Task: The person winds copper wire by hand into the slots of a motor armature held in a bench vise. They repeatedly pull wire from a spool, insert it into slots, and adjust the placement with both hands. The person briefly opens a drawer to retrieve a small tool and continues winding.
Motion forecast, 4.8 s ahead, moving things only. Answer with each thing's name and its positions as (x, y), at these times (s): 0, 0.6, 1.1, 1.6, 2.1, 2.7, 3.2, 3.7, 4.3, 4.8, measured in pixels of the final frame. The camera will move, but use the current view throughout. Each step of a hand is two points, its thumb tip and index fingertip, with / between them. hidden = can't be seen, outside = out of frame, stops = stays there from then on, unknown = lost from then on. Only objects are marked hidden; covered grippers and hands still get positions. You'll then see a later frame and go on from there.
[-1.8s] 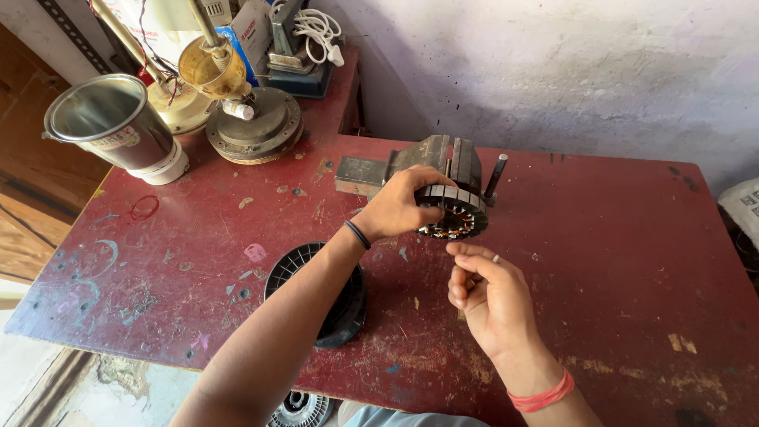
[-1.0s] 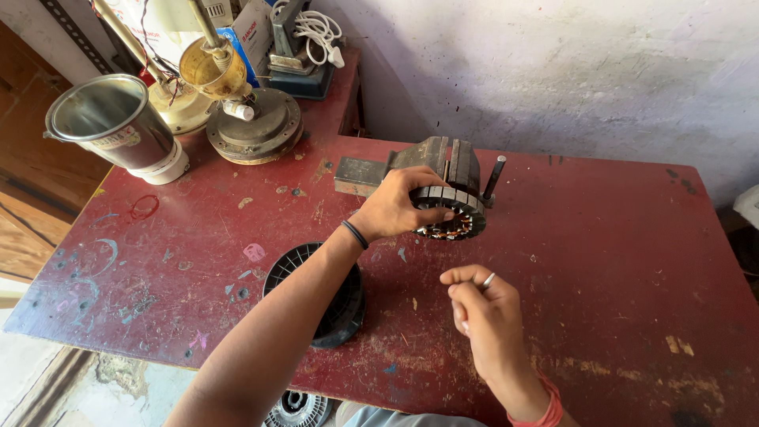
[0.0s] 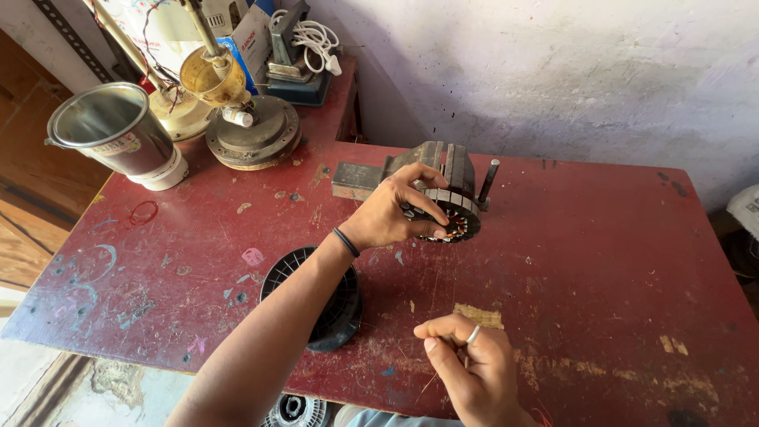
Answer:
thin copper wire strand: (432, 344) (461, 266) (473, 226) (476, 210) (450, 245) (450, 247) (454, 265) (453, 266) (433, 293) (433, 284)
left hand: (442, 242)/(450, 221) (440, 230)/(438, 222) (441, 221)/(423, 206) (439, 221)/(446, 193) (427, 210)/(448, 194) (432, 210)/(449, 195) (432, 221)/(444, 197) (448, 224)/(455, 192) (441, 223)/(452, 192) (428, 214)/(446, 174)
right hand: (432, 339)/(422, 337) (462, 292)/(452, 295) (493, 215)/(481, 228) (480, 226)/(469, 239) (457, 244)/(446, 259) (456, 247)/(448, 265) (461, 278)/(460, 302) (453, 282)/(454, 311) (428, 310)/(436, 341) (392, 360)/(411, 384)

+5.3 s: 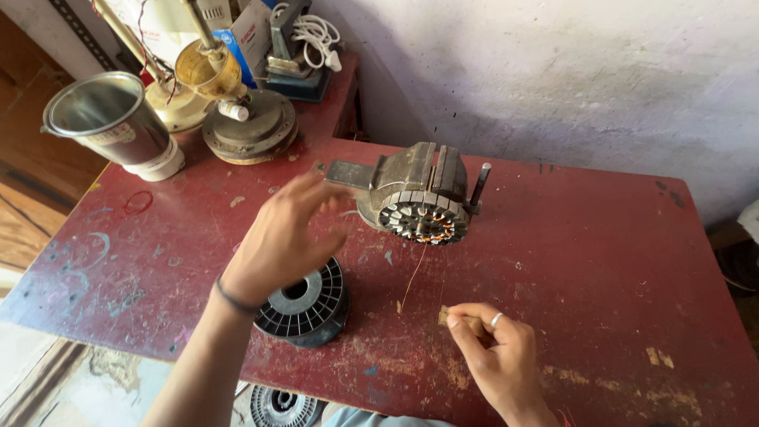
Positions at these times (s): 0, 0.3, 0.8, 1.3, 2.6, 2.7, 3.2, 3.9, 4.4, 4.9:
black plastic spool of copper wire: (301, 299) (302, 295) (343, 300) (274, 293) (282, 337) (287, 338) stops
thin copper wire strand: (414, 278) (414, 278) (414, 278) (414, 278) hidden hidden (438, 254) (453, 214) (431, 183) (452, 215)
left hand: (343, 229)/(347, 196) (332, 333)/(314, 270) (338, 311)/(321, 259) (214, 279)/(233, 235) (336, 358)/(290, 280) (340, 352)/(295, 279) (405, 214)/(446, 200) (419, 230)/(423, 223) (420, 219)/(422, 188) (406, 219)/(428, 193)
right hand: (454, 318)/(450, 312) (397, 346)/(395, 324) (371, 356)/(388, 257) (432, 315)/(426, 308) (501, 361)/(497, 334) (481, 302)/(486, 284) (438, 256)/(441, 256) (464, 222)/(464, 215) (437, 184)/(439, 179) (460, 221)/(460, 217)

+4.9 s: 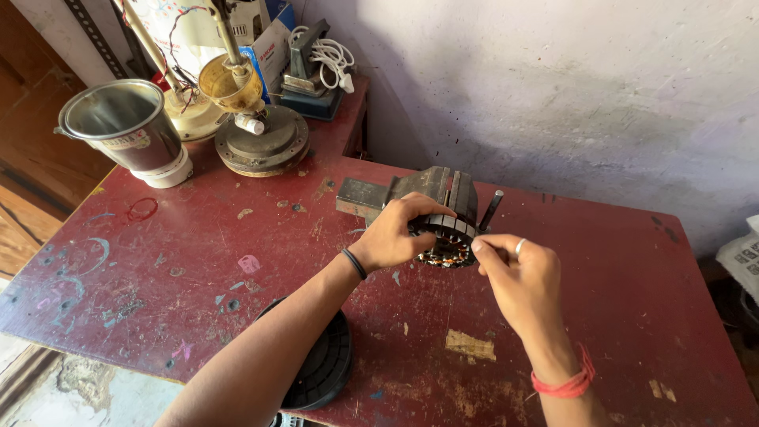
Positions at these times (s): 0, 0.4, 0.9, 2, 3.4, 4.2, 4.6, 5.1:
thin copper wire strand: (473, 241) (470, 249) (464, 258) (432, 307) (447, 320) (488, 226) (476, 245) (457, 257)
left hand: (428, 242)/(450, 218) (429, 245)/(451, 223) (434, 243)/(453, 221) (448, 249)/(461, 214) (446, 269)/(451, 259) (439, 243)/(456, 216) (432, 242)/(453, 219) (429, 247)/(445, 221)
right hand: (480, 247)/(479, 243) (475, 254)/(471, 251) (470, 265)/(463, 261) (432, 317)/(425, 321) (447, 339)/(439, 336) (493, 228)/(488, 235) (481, 251)/(474, 252) (462, 260)/(456, 259)

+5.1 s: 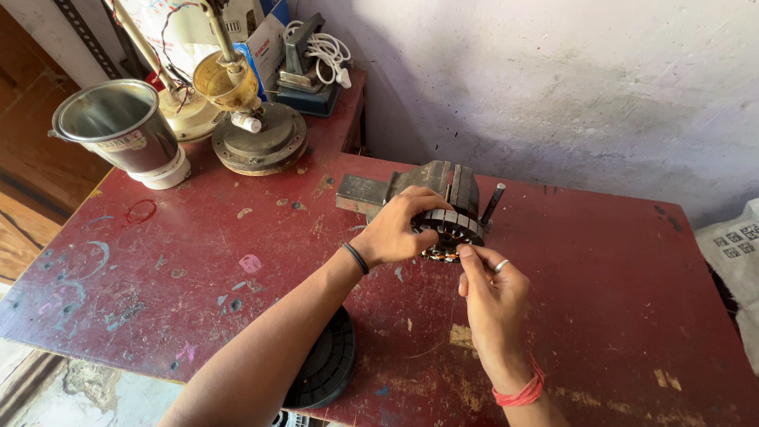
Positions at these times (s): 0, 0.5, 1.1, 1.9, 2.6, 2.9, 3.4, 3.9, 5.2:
thin copper wire strand: (459, 249) (458, 261) (459, 277) (420, 339) (445, 249) (441, 254) (473, 248) (454, 205) (463, 221)
left hand: (430, 239)/(446, 213) (430, 238)/(444, 214) (451, 245)/(447, 216) (438, 240)/(457, 200) (413, 232)/(453, 220) (421, 240)/(458, 234) (446, 246)/(452, 240) (447, 239)/(447, 214) (444, 228)/(451, 206)
right hand: (464, 252)/(457, 251) (465, 267)/(456, 262) (469, 290)/(457, 295) (402, 368)/(404, 378) (450, 249)/(447, 250) (446, 256)/(442, 256) (475, 248)/(471, 245) (460, 202)/(460, 196) (467, 226)/(464, 219)

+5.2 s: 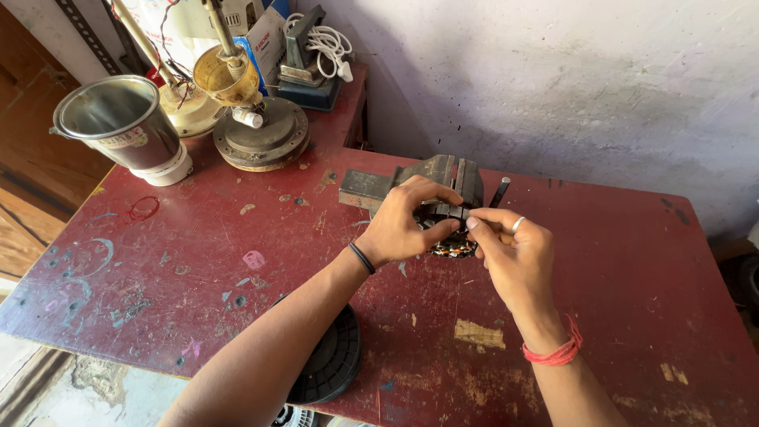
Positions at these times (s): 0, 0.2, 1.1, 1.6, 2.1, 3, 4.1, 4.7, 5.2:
thin copper wire strand: (467, 218) (466, 215) (468, 245) (479, 263) (437, 302) (473, 261) (484, 241) (464, 265) (447, 296)
left hand: (449, 225)/(455, 203) (443, 225)/(453, 203) (442, 233)/(451, 210) (446, 237)/(457, 207) (453, 238)/(460, 203) (444, 232)/(440, 225) (448, 237)/(460, 206) (443, 236)/(453, 211) (454, 240)/(461, 208)
right hand: (472, 223)/(469, 215) (470, 219)/(466, 210) (472, 248)/(468, 248) (484, 268)/(479, 272) (438, 311)/(433, 320) (481, 272)/(474, 278) (486, 249)/(484, 249) (468, 270)/(468, 281) (447, 306)/(443, 319)

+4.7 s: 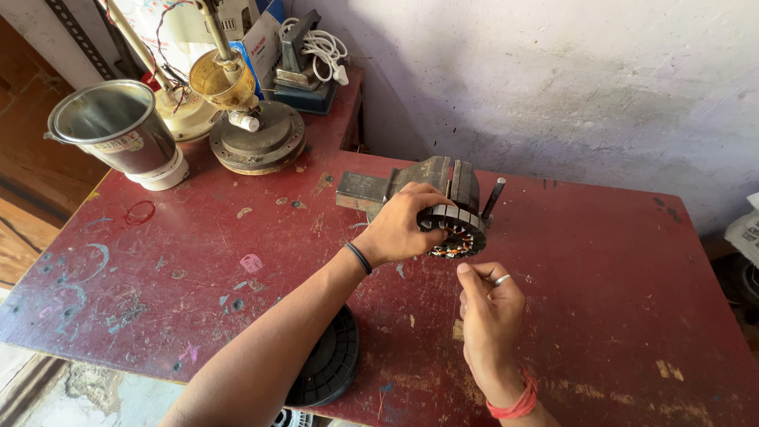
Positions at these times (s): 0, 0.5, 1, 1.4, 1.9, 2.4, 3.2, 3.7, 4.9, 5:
thin copper wire strand: (459, 264) (443, 295) hidden hidden hidden (447, 263) (464, 281) (466, 253) (475, 242) (474, 237)
left hand: (438, 236)/(447, 211) (449, 239)/(455, 208) (430, 241)/(455, 205) (420, 237)/(447, 194) (419, 244)/(447, 198) (421, 248)/(468, 222) (437, 254)/(443, 247) (440, 239)/(437, 231) (424, 241)/(443, 212) (424, 239)/(443, 211)
right hand: (463, 269)/(464, 280) (443, 306)/(440, 319) (445, 312)/(448, 299) (445, 247)/(449, 201) (458, 246)/(454, 210) (452, 268)/(441, 252) (452, 261)/(444, 253) (465, 230)/(461, 220) (461, 201)/(463, 196) (469, 209)/(472, 198)

